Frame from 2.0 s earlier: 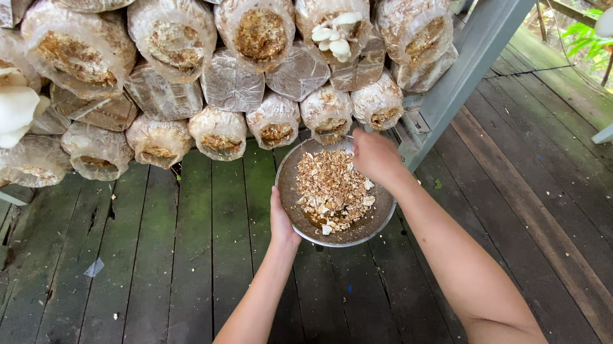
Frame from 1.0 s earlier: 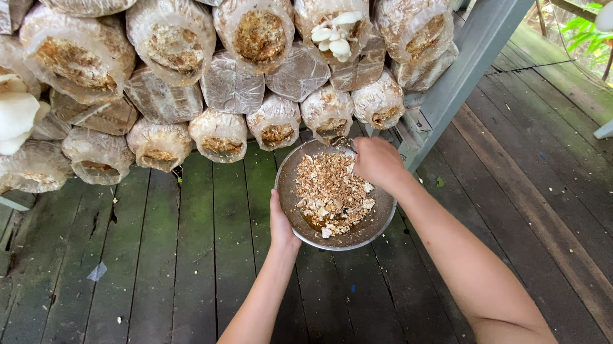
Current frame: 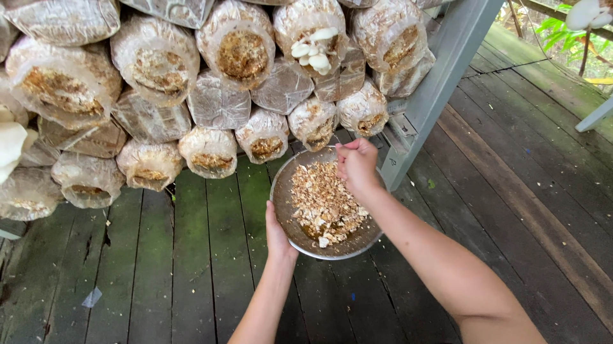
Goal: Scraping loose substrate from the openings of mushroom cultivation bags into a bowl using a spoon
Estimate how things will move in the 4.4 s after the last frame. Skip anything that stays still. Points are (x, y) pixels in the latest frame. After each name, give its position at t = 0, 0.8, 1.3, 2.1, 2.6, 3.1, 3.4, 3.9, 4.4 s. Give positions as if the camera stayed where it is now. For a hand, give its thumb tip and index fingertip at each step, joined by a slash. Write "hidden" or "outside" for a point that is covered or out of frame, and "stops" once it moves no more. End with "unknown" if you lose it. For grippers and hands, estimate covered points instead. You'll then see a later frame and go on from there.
metal spoon: (337, 140) (343, 152) (332, 153) (339, 139) (336, 147) (332, 153) (325, 155) (317, 158) (338, 149)
right hand: (338, 144)/(346, 147) (342, 166)/(344, 161) (323, 164)/(325, 164) (329, 150)/(330, 151) (329, 161)/(328, 161) (327, 170)/(325, 171) (323, 171)/(322, 167) (313, 178)/(310, 175) (336, 161)/(336, 157)

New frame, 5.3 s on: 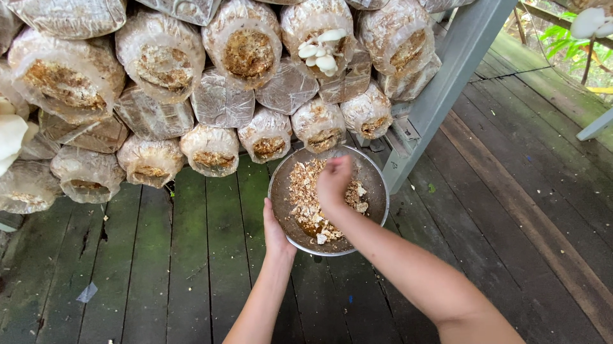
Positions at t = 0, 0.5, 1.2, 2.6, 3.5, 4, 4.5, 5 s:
metal spoon: (334, 154) (322, 158) (326, 147) (328, 147) (329, 143) (340, 136) (332, 147) (329, 144)
right hand: (330, 167)/(330, 161) (319, 177)/(317, 174) (333, 161)/(334, 157) (339, 157)/(340, 157) (338, 164)/(336, 158) (352, 152)/(349, 153) (345, 157)/(339, 157) (336, 166)/(334, 157)

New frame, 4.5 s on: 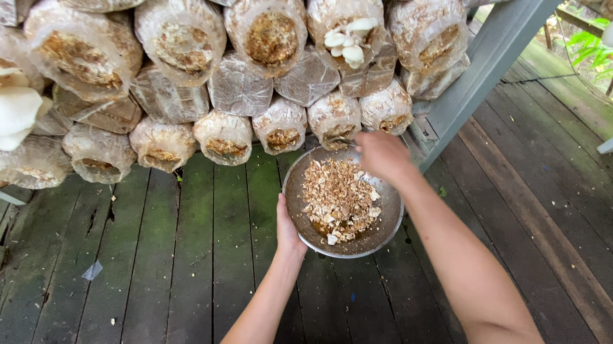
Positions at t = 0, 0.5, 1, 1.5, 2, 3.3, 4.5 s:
round metal bowl: (343, 201) (345, 202) (344, 204) (346, 204) (357, 205) (376, 187) (381, 188)
metal spoon: (351, 143) (346, 140) (353, 138) (362, 161) (397, 153) (413, 130) (387, 141)
left hand: (281, 193)/(302, 188) (284, 194)/(304, 189) (284, 194)/(302, 190) (286, 195)/(305, 191) (300, 197)/(318, 192) (319, 175)/(335, 174) (326, 177)/(341, 175)
right hand: (363, 156)/(356, 155) (352, 164)/(350, 154) (362, 155)/(358, 150) (375, 175)/(373, 183) (400, 168)/(399, 162) (417, 144)/(413, 150) (386, 157)/(384, 160)

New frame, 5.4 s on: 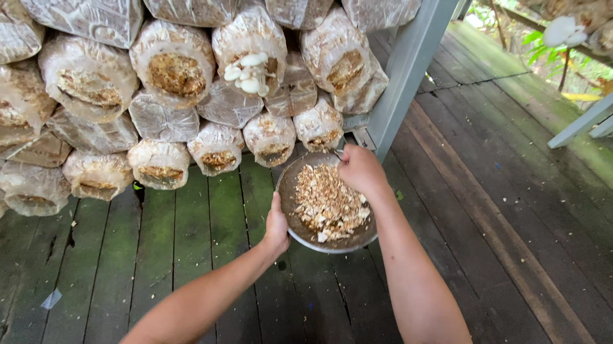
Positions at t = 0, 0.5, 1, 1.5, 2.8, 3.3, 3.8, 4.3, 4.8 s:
metal spoon: (336, 153) (342, 148) (333, 147) (328, 149) (332, 147) (337, 148) (333, 148) (325, 165) (330, 162)
right hand: (341, 166)/(343, 167) (349, 158)/(352, 157) (342, 154)/(342, 153) (338, 166)/(338, 167) (341, 160)/(338, 161) (355, 155)/(352, 157) (341, 162)/(341, 164) (333, 203)/(331, 185) (339, 198)/(335, 179)

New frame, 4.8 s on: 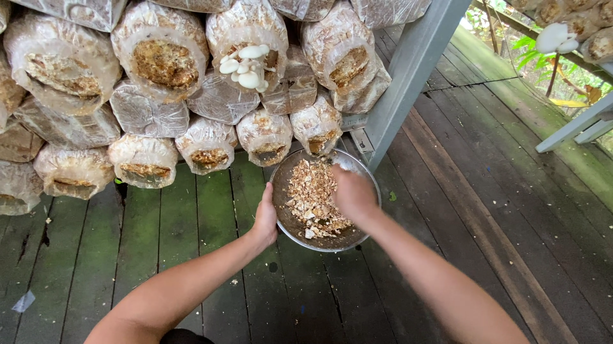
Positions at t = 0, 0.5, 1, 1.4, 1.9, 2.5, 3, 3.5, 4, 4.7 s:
metal spoon: (329, 161) (326, 146) (346, 139) (327, 145) (347, 143) (321, 149) (325, 144) (324, 157) (321, 154) (331, 147)
right hand: (336, 198)/(333, 178) (334, 173)/(332, 159) (365, 154)/(363, 158) (336, 172)/(331, 161) (361, 156)/(361, 159) (338, 178)/(333, 166) (335, 167)/(335, 162) (333, 167)/(336, 169) (332, 164)/(334, 166) (343, 155)/(343, 156)

